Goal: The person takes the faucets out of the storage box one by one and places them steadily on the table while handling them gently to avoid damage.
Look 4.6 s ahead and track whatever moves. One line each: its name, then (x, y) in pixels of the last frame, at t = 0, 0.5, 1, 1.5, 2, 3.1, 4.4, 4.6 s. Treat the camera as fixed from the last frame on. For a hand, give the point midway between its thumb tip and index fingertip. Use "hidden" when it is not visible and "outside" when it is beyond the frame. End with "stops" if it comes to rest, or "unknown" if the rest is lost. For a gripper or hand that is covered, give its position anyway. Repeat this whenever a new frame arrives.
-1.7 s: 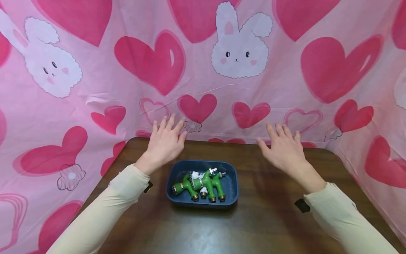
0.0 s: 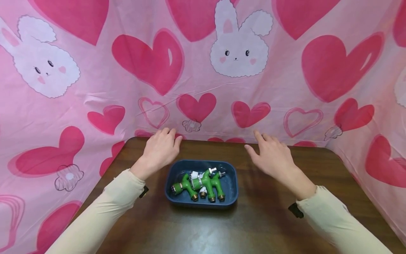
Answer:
left hand: (177, 137) (176, 142) (170, 153) (168, 164) (167, 175) (169, 182) (173, 181) (172, 181)
right hand: (252, 141) (249, 144) (244, 149) (242, 151) (240, 153) (238, 159) stops

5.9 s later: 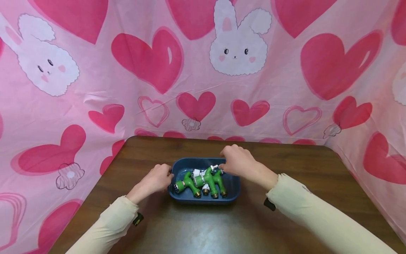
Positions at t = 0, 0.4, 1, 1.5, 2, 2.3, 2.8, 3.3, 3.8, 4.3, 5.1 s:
right hand: (219, 164) (214, 170) (210, 177) (209, 179) (207, 181) (206, 181) stops

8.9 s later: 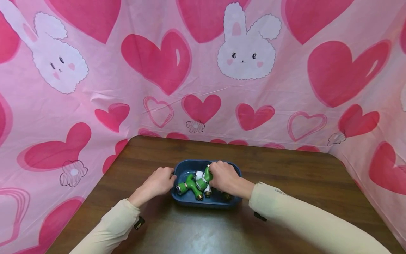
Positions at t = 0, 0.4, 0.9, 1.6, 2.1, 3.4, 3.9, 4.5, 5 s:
green faucet with chrome collar: (208, 179) (208, 178) (208, 176) (210, 173) (213, 172) (221, 168) (225, 168) (230, 168) (235, 167)
right hand: (208, 183) (208, 182) (208, 180) (210, 178) (213, 177) (222, 172) (226, 171) (232, 171) (236, 170)

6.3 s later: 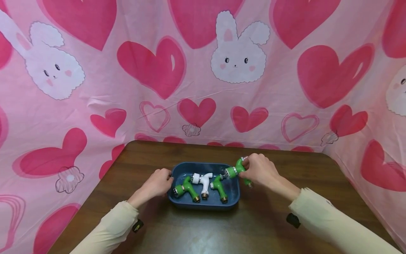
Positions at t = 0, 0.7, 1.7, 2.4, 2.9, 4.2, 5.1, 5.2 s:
green faucet with chrome collar: (239, 169) (244, 169) (253, 169) (258, 170) (260, 171) stops
right hand: (241, 172) (246, 173) (255, 173) (260, 174) (262, 175) stops

